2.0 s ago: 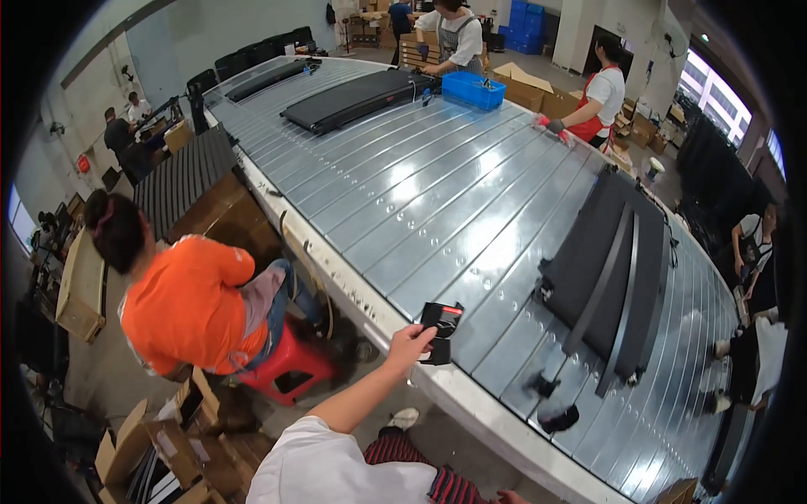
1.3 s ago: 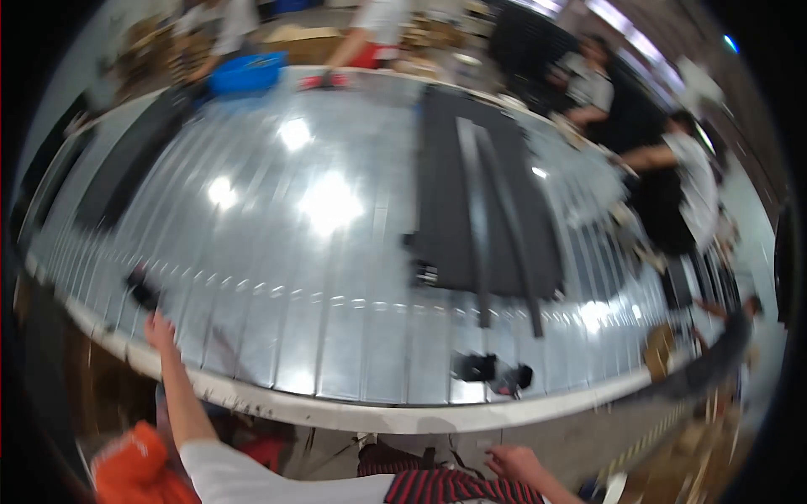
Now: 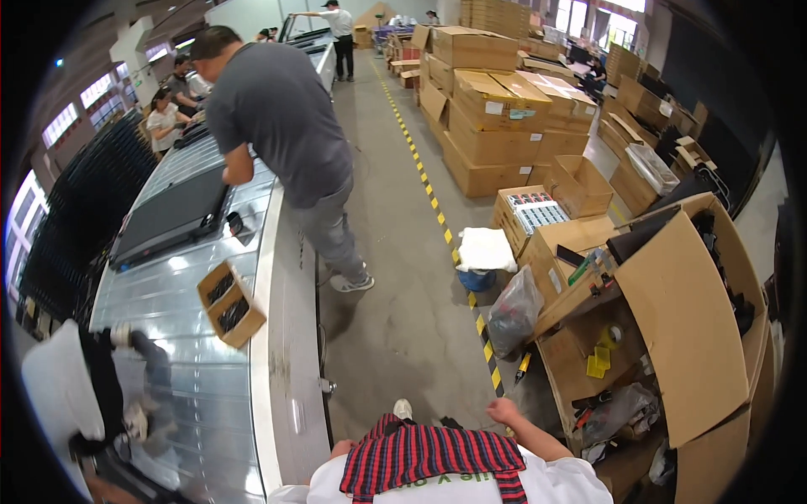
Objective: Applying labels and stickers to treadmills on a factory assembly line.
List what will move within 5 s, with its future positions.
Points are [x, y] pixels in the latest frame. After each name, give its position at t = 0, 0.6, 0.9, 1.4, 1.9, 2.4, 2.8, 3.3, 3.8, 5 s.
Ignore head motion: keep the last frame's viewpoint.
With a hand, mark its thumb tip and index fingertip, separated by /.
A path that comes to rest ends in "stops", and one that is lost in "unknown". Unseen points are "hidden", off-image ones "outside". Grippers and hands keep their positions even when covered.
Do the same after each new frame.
white sheets of warning and QR stickers: hidden hidden hidden [300, 90] [300, 90] [300, 90] [300, 90] [298, 89] [299, 90] [294, 61]
left hand: [357, 446]/[352, 445] [381, 285]/[381, 288] [395, 189]/[391, 198] [378, 37]/[382, 43] [366, 34]/[367, 38] [342, 41]/[342, 43] [314, 90]/[307, 96] [299, 98]/[291, 100] [302, 96]/[299, 100] [297, 70]/[292, 73]
right hand: [486, 411]/[491, 410] [489, 292]/[491, 299] [470, 203]/[471, 207] [459, 181]/[461, 184] [420, 108]/[420, 110] [401, 105]/[403, 106] [364, 85]/[365, 85] [337, 87]/[338, 88] [302, 50]/[299, 49] [293, 65]/[290, 66]

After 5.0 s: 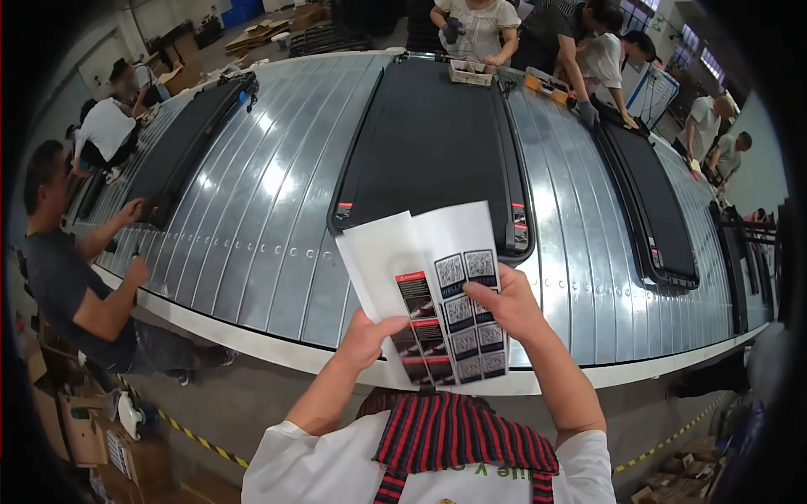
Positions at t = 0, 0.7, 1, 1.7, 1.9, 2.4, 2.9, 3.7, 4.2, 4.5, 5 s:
white sheets of warning and QR stickers: [429, 296] [417, 373] [395, 385] [222, 275] [252, 243] [255, 230] [271, 269] [296, 224] [294, 218] [300, 218] [306, 221]
blue and white QR code sticker: [480, 270] hidden hidden [271, 260] [285, 207] [254, 233] [345, 189] [354, 200] stops
left hand: [401, 315]/[402, 288] [390, 365]/[403, 323] [370, 376]/[384, 338] [233, 275]/[250, 253] [265, 237]/[273, 231] [285, 236]/[294, 232] [291, 262]/[294, 261] [319, 237]/[326, 236] [323, 230]/[326, 230] [326, 228]/[330, 227] [334, 230]/[334, 230]
right hand: [469, 286]/[463, 273] [438, 366]/[444, 349] [424, 372]/[423, 359] [289, 252]/[290, 254] [296, 217]/[296, 218] [275, 232]/[271, 224] [357, 192]/[358, 197] [365, 203]/[366, 206] stops

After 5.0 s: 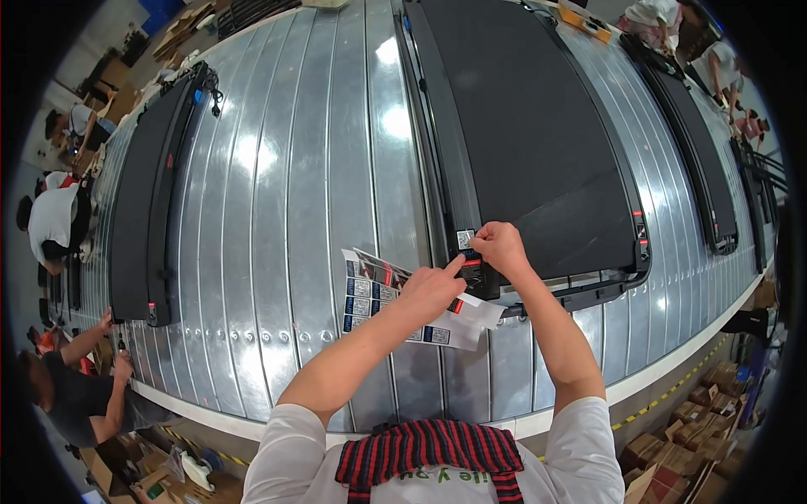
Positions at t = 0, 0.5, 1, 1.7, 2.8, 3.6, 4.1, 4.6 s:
white sheets of warning and QR stickers: [414, 302] [408, 359] [300, 439] [204, 489] [145, 426] [126, 392] [142, 377] [146, 343]
red and black warning sticker: hidden hidden [260, 445] [198, 495] [131, 409] [110, 396] [131, 354] [165, 287]
blue and white QR code sticker: hidden hidden [308, 401] [185, 468] [128, 400] hidden hidden hidden
left hand: [447, 293]/[446, 292] [381, 348]/[383, 338] [250, 441]/[246, 416] [191, 489]/[194, 475] [130, 428]/[135, 420] [124, 377]/[131, 370] [136, 362]/[142, 358] [154, 332]/[153, 329]
right hand: [474, 241]/[479, 243] [450, 266]/[456, 252] [390, 336]/[385, 322] [205, 483]/[195, 480] [133, 398]/[136, 398] [118, 391]/[112, 388] [136, 358]/[141, 357] [172, 282]/[175, 283]

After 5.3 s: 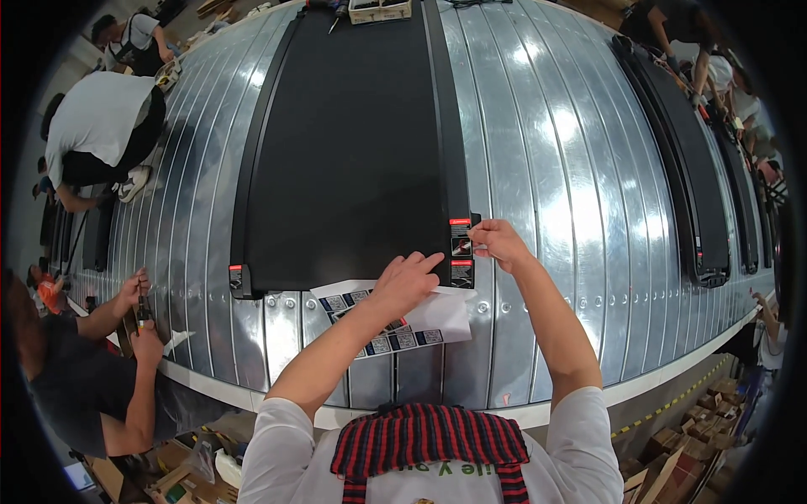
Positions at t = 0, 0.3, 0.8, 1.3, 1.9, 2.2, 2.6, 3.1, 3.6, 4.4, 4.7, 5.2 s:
white sheets of warning and QR stickers: [393, 319] [393, 318] [392, 320] [387, 314] [388, 310] [388, 306] [379, 307] [320, 403] [234, 453] [272, 477] [263, 497] [201, 502]
left hand: [426, 293]/[423, 290] [427, 294]/[424, 291] [428, 296]/[424, 290] [433, 294]/[428, 288] [439, 295]/[433, 290] [440, 292]/[433, 288] [385, 282]/[386, 277] [264, 376]/[277, 345] [207, 448]/[215, 421] outside/[247, 473] outside/[240, 495] outside
right hand: [468, 233]/[470, 234] [469, 233]/[470, 235] [469, 233]/[470, 235] [471, 232]/[472, 237] [469, 234]/[475, 239] [459, 245]/[486, 223] [482, 225]/[489, 229] [363, 385]/[362, 371] [253, 453]/[240, 435] [281, 446]/[274, 433] [268, 473]/[262, 462] [201, 480]/[195, 463]

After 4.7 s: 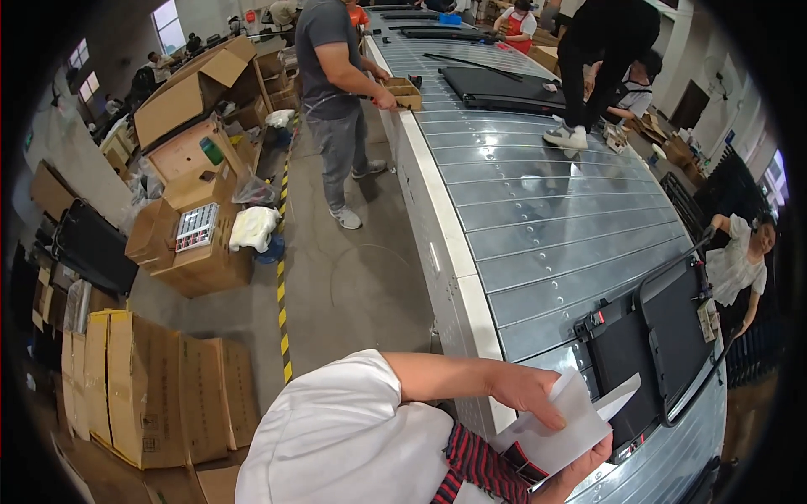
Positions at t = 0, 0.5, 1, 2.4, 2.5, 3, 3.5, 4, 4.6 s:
white sheets of warning and QR stickers: [561, 431] [520, 362] [492, 300] [616, 342] [603, 352] [609, 351] [599, 332] [591, 339] [547, 339]
blue and white QR code sticker: hidden hidden hidden [648, 403] [641, 372] [615, 338] [603, 319] [590, 323] [614, 367]
left hand: [560, 429]/[588, 417] [481, 335]/[533, 338] [443, 268]/[522, 284] [622, 311]/[623, 307] [617, 335]/[617, 333] [612, 354]/[622, 354] [599, 340]/[605, 340] [580, 341]/[595, 336] [567, 333]/[569, 334]
right hand: [586, 425]/[586, 416] [560, 363]/[566, 350] [544, 323]/[543, 308] [649, 414]/[646, 412] [638, 385]/[641, 386] [620, 348]/[627, 343] [608, 329]/[613, 326] [593, 332]/[598, 329] [616, 375]/[613, 376]

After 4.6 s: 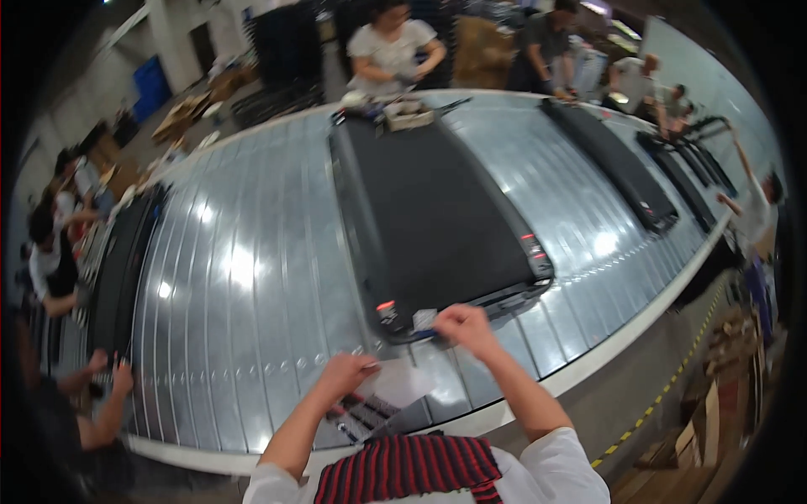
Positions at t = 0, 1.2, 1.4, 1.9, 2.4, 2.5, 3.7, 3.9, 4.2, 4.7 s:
white sheets of warning and QR stickers: [378, 398] [353, 351] [352, 351] [352, 349] [352, 354] [351, 353] [347, 364] [335, 408] [330, 409] [266, 419]
blue and white QR code sticker: [425, 324] [385, 296] [385, 296] [387, 296] [386, 296] [386, 296] [385, 292] [383, 291] [377, 297] [363, 312]
left hand: [372, 371]/[373, 366] [373, 337]/[374, 335] [372, 336]/[373, 333] [373, 331]/[375, 328] [371, 334]/[372, 331] [371, 333]/[372, 330] [364, 348]/[365, 347] [332, 397]/[341, 394] [297, 411]/[297, 398] [221, 416]/[223, 402]
right hand: [436, 323]/[436, 324] [391, 292]/[394, 296] [391, 291]/[394, 295] [391, 290]/[394, 294] [392, 291]/[395, 294] [393, 292]/[395, 295] [391, 301]/[391, 282] [381, 313]/[382, 297] [376, 298]/[385, 278] [312, 422]/[304, 410]

